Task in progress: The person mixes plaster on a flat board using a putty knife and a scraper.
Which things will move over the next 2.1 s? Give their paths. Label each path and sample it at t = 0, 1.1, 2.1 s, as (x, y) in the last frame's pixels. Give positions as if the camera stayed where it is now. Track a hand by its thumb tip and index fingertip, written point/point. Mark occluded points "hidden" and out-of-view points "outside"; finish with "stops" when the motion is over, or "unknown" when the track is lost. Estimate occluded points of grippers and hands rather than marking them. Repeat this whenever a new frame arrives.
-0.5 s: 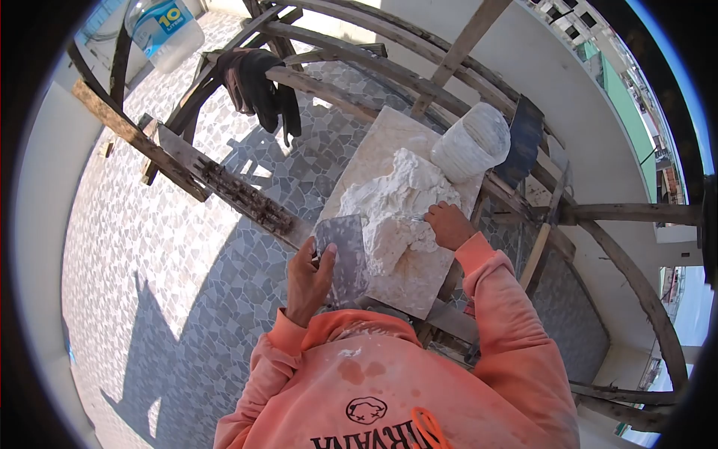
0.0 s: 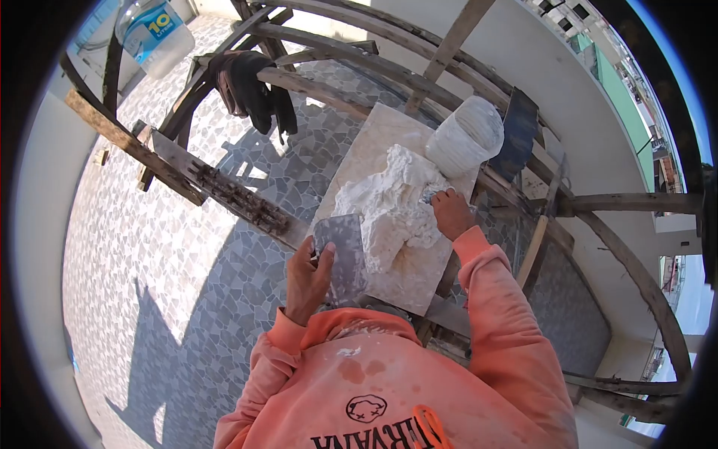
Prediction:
small putty knife: (427, 198) (427, 227) (414, 233)
right hand: (441, 212)/(437, 204) (442, 243)/(435, 231) (436, 249)/(426, 240)

